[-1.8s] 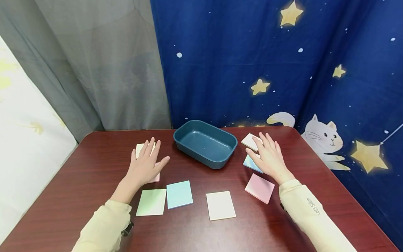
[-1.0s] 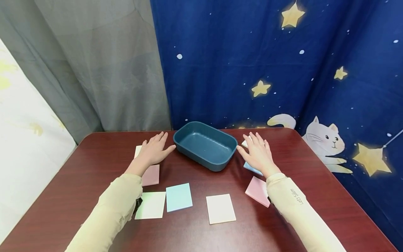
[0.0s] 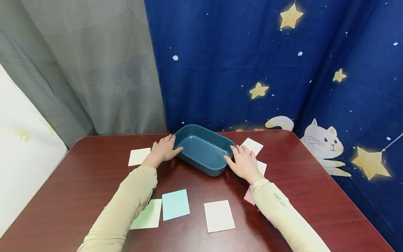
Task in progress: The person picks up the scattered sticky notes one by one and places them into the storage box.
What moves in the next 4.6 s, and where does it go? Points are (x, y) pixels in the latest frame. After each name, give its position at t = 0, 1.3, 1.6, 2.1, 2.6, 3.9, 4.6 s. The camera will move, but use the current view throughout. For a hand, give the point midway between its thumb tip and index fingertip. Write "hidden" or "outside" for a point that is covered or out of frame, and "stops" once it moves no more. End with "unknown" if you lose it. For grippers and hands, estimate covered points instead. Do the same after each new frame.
dark teal storage box: (204, 150) (203, 152) (202, 152) (200, 155) (203, 158) (204, 163) (205, 163)
left hand: (174, 141) (172, 147) (171, 152) (171, 165) (172, 175) (173, 169) (173, 156)

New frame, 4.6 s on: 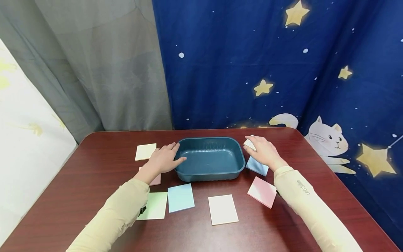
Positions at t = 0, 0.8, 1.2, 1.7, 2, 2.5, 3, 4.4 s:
right hand: (242, 142) (252, 127) (252, 130) (252, 133) (251, 135) (252, 140) stops

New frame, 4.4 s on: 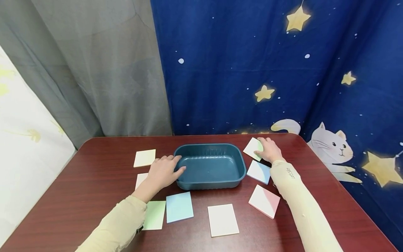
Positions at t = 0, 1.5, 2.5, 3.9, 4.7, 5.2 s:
pale green sticky note pad: (254, 149) (258, 145) (252, 135) (226, 145) (217, 164) (219, 169)
right hand: (254, 145) (258, 138) (251, 128) (223, 137) (213, 156) (215, 159)

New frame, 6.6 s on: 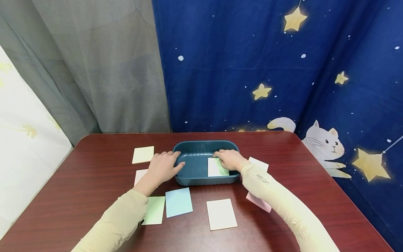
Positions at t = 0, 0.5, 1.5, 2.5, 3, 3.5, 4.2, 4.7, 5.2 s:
right hand: (213, 158) (213, 158) (221, 150) (241, 138) (248, 142) (251, 147) (250, 152) (249, 156) (249, 159)

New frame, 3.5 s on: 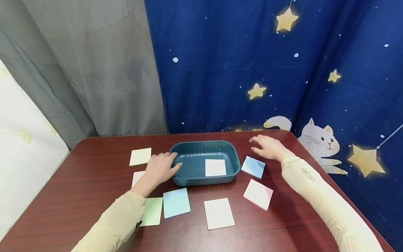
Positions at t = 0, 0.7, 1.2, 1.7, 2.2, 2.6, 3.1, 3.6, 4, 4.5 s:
right hand: (248, 146) (247, 152) (246, 155) (246, 159) (243, 162) (241, 163) (243, 164) (243, 164) (243, 164) (245, 167)

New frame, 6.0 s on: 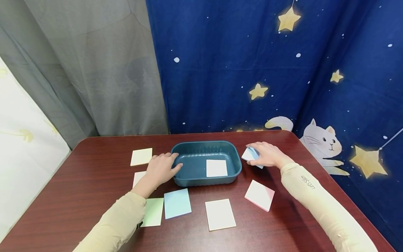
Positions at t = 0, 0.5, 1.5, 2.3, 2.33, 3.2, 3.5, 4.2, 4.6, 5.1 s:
light blue sticky note pad: (253, 157) (250, 153) (240, 150) (230, 151) (230, 151) (225, 155) (224, 157) (221, 161) (220, 163) (219, 165)
right hand: (245, 154) (241, 151) (231, 149) (221, 151) (221, 151) (216, 156) (214, 158) (212, 162) (211, 164) (210, 166)

